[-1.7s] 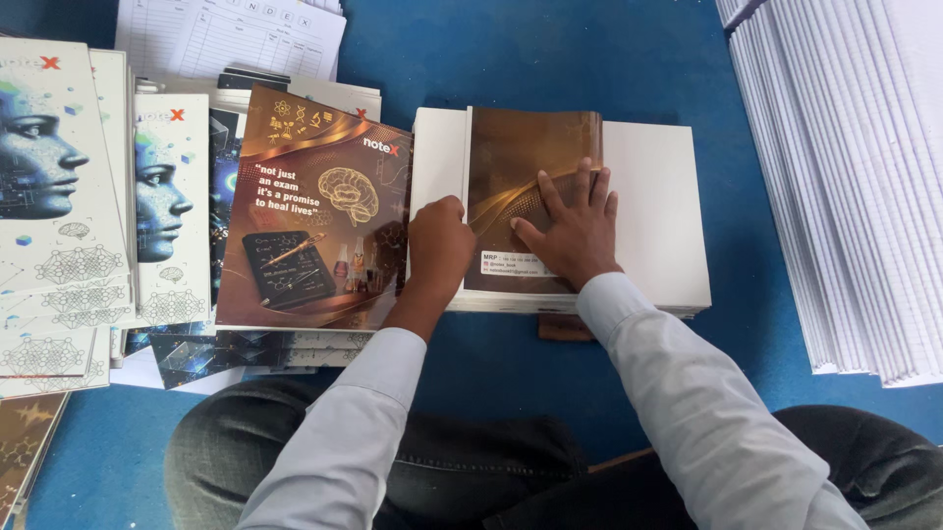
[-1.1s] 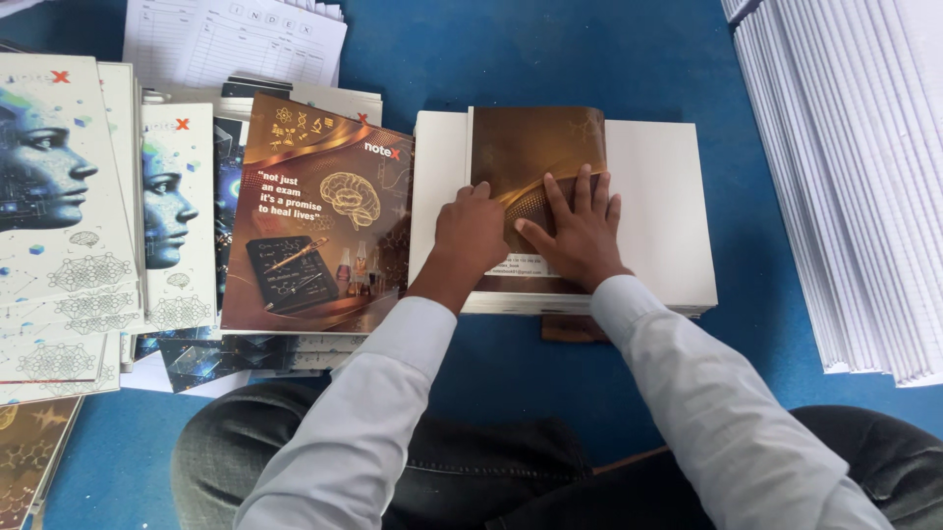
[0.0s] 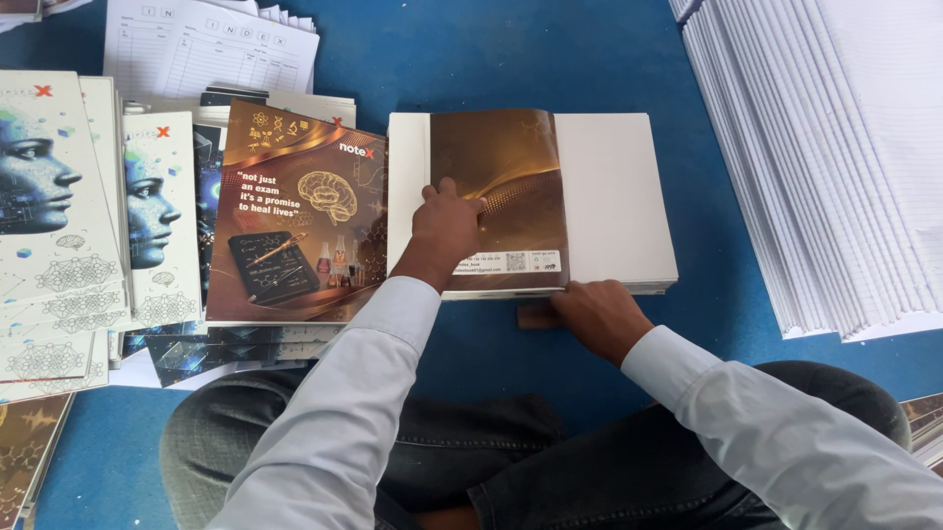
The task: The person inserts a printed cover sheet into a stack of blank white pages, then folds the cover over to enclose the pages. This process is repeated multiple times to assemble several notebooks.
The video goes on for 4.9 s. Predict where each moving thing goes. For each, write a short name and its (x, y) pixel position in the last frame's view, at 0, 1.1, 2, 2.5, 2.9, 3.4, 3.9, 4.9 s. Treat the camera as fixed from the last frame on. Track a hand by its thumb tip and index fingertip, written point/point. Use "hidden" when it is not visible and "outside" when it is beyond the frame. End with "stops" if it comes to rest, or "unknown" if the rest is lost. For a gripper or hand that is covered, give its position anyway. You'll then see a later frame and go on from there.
wooden creasing block: (554, 314) (536, 268) (548, 128) (541, 134) (540, 221) (550, 323) (561, 341) (561, 341)
brown printed cover sheet: (498, 199) (488, 197) (493, 202) (492, 205) (492, 203) (494, 206) (497, 206) (348, 165)
left hand: (470, 229)/(484, 206) (473, 274)/(472, 202) (471, 269)/(476, 201) (473, 270)/(476, 207) (475, 262)/(476, 203) (479, 272)/(477, 202) (486, 257)/(490, 213) (318, 192)/(288, 139)
right hand: (567, 305)/(572, 308) (545, 277)/(525, 243) (554, 142)/(554, 107) (551, 143)/(544, 111) (551, 231)/(534, 204) (558, 324)/(533, 307) (557, 242)/(574, 236) (576, 225)/(584, 230)

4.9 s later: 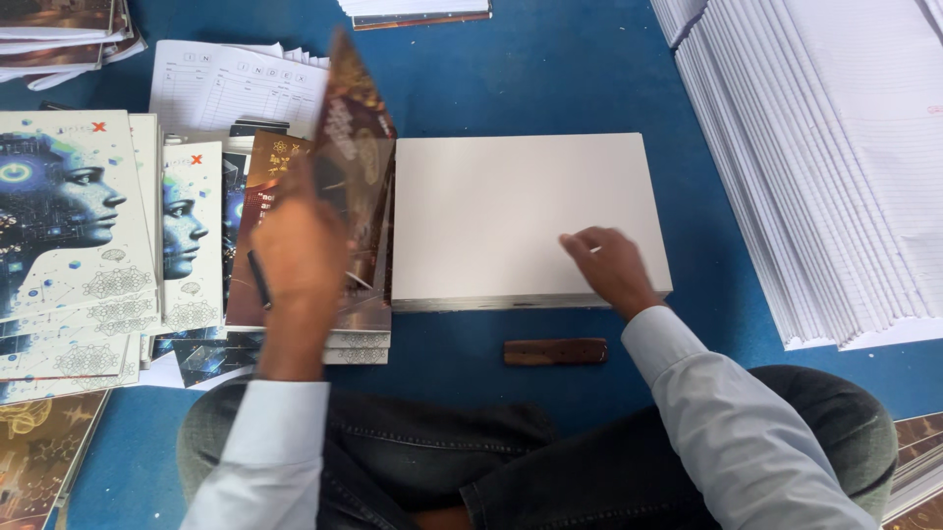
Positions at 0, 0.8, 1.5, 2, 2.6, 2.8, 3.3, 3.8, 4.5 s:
brown printed cover sheet: (351, 184) (315, 220) stops
brown printed cover sheet: (528, 215) (528, 215) (523, 211) (530, 207) (537, 201) (552, 205) (545, 202) (527, 193) (516, 202)
left hand: (323, 208)/(299, 163) (264, 258)/(240, 214) (452, 266)/(415, 234) (451, 253)/(415, 233) (405, 227)/(403, 219) (424, 232)/(420, 222) (447, 230)/(442, 220) (451, 238)/(446, 219) (445, 232)/(448, 225)
right hand: (562, 236)/(573, 242) (600, 256)/(659, 237) (618, 234)/(667, 243) (653, 226)/(674, 224) (668, 208)/(677, 201) (684, 185)/(684, 186) (581, 176)/(585, 183) (516, 220)/(543, 170) (516, 218)/(531, 171)

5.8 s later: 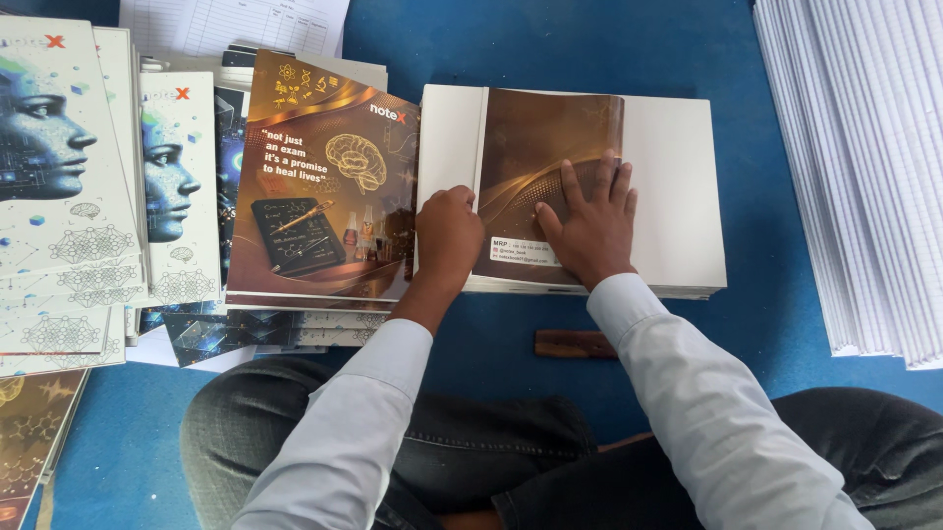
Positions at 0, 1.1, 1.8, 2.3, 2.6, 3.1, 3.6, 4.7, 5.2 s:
wooden creasing block: (575, 344) (577, 345) (589, 249) (604, 171) (604, 121) (600, 125) (588, 255) (597, 327) (597, 327)
brown printed cover sheet: (548, 185) (549, 187) (541, 189) (544, 195) (546, 193) (545, 194) (542, 193) (540, 191) (500, 172)
left hand: (466, 208)/(472, 197) (526, 253)/(526, 206) (517, 234)/(524, 207) (522, 226)/(525, 207) (521, 226)/(527, 201) (515, 236)/(522, 206) (514, 226)/(517, 206) (601, 271)/(551, 195) (547, 232)/(525, 177)
right hand: (540, 207)/(565, 164) (598, 357)/(599, 329) (610, 266)/(594, 227) (624, 187)/(614, 149) (623, 138)/(618, 99) (625, 143)/(609, 108) (617, 260)/(598, 243) (624, 219)/(605, 252) (631, 240)/(632, 246)

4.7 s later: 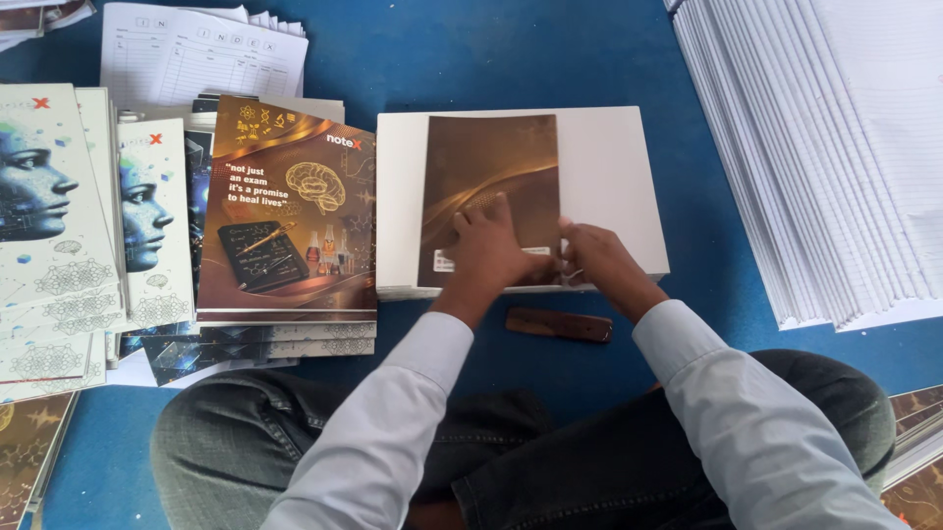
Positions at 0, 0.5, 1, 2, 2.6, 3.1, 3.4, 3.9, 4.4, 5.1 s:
brown printed cover sheet: (491, 199) (448, 184) (316, 166) (286, 182) stops
brown printed cover sheet: hidden (530, 201) (530, 201) (522, 187) (541, 181) (520, 184) (500, 173) (489, 181) (485, 185) (483, 189)
left hand: (549, 268)/(497, 200) (488, 235)/(464, 185) (284, 215)/(235, 154) (373, 220)/(347, 207) (409, 225)/(404, 215) (422, 231)/(416, 222) (423, 231)/(419, 206) (417, 229)/(418, 207) (413, 229)/(416, 234) (425, 227)/(418, 216)
right hand: (562, 217)/(554, 250) (573, 236)/(579, 243) (613, 237)/(666, 233) (672, 205)/(671, 196) (684, 179)/(683, 176) (554, 168)/(547, 153) (508, 198)/(534, 145) (497, 202)/(512, 150) (487, 205)/(511, 152) (481, 212)/(503, 159)

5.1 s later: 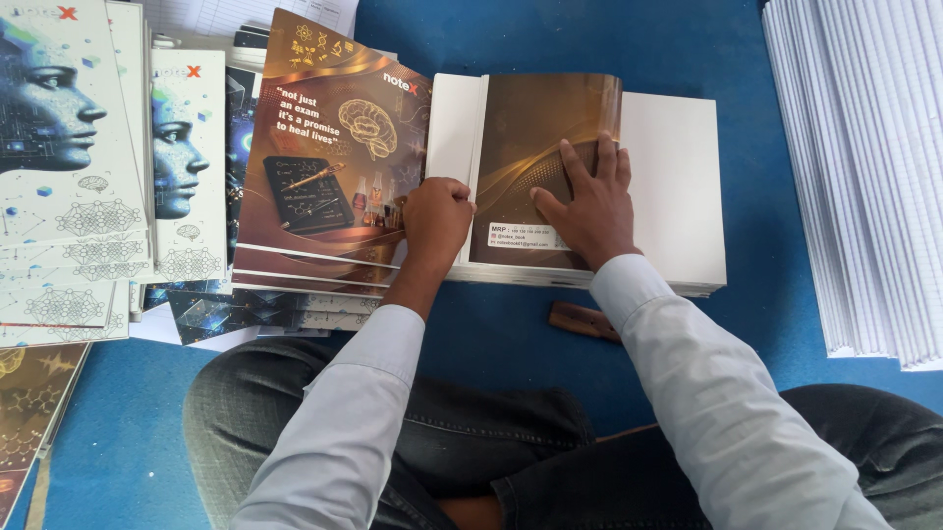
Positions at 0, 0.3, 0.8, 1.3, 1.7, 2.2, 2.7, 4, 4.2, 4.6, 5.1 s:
wooden creasing block: (585, 321) (585, 321) (585, 321) (585, 321) (585, 321) (581, 294) (589, 248) (609, 97) (605, 140) (589, 242) (587, 315)
left hand: (474, 205)/(467, 193) (467, 203)/(468, 191) (462, 199)/(468, 192) (498, 210)/(497, 206) (524, 238)/(514, 194) (523, 215)/(531, 191) (518, 219)/(528, 197) (521, 214)/(531, 181) (519, 216)/(530, 183) (518, 226)/(528, 187) (519, 217)/(526, 192)
right hand: (535, 196)/(565, 142) (533, 196)/(561, 143) (530, 197)/(562, 150) (545, 173)/(568, 152) (596, 274)/(604, 274) (593, 312)/(586, 294) (602, 261)/(587, 220) (621, 107)/(614, 69) (617, 158)/(599, 123) (607, 254)/(589, 222) (595, 312)/(585, 288)

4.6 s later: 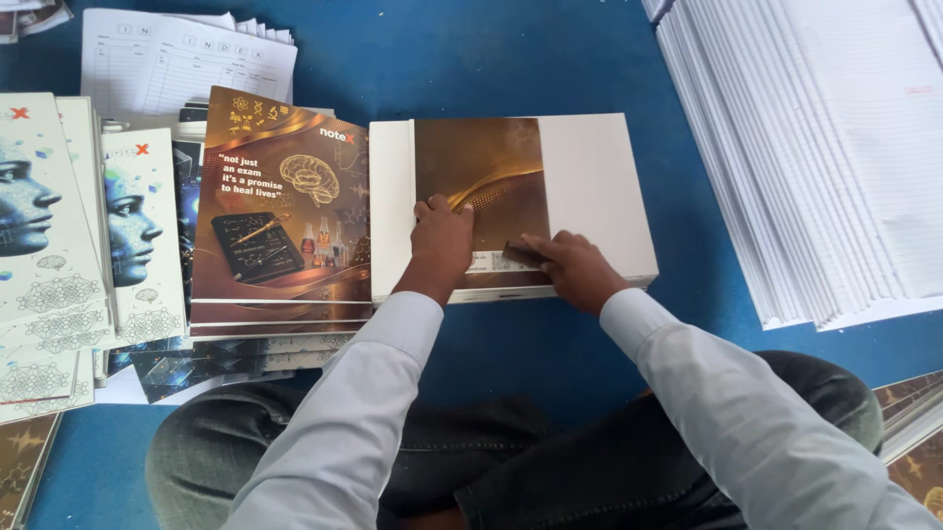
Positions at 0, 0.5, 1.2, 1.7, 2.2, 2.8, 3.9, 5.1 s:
wooden creasing block: (530, 255) (541, 326) stops
brown printed cover sheet: (482, 202) (481, 207) (462, 198) (403, 131) (296, 170) (279, 184) stops
brown printed cover sheet: hidden hidden hidden (512, 201) (512, 201) (515, 194) (526, 192) (495, 187)
left hand: (463, 248)/(468, 211) (464, 240)/(468, 215) (550, 248)/(479, 190) (414, 198)/(386, 162) (265, 209)/(219, 175) (349, 203)/(317, 172) (424, 227)/(416, 222) (427, 230)/(422, 224)
right hand: (546, 264)/(526, 236) (543, 321)/(532, 299) (554, 207)/(519, 235) (571, 230)/(589, 227) (597, 238)/(643, 235) (646, 211)/(659, 203) (612, 163)/(618, 152) (487, 203)/(509, 149)

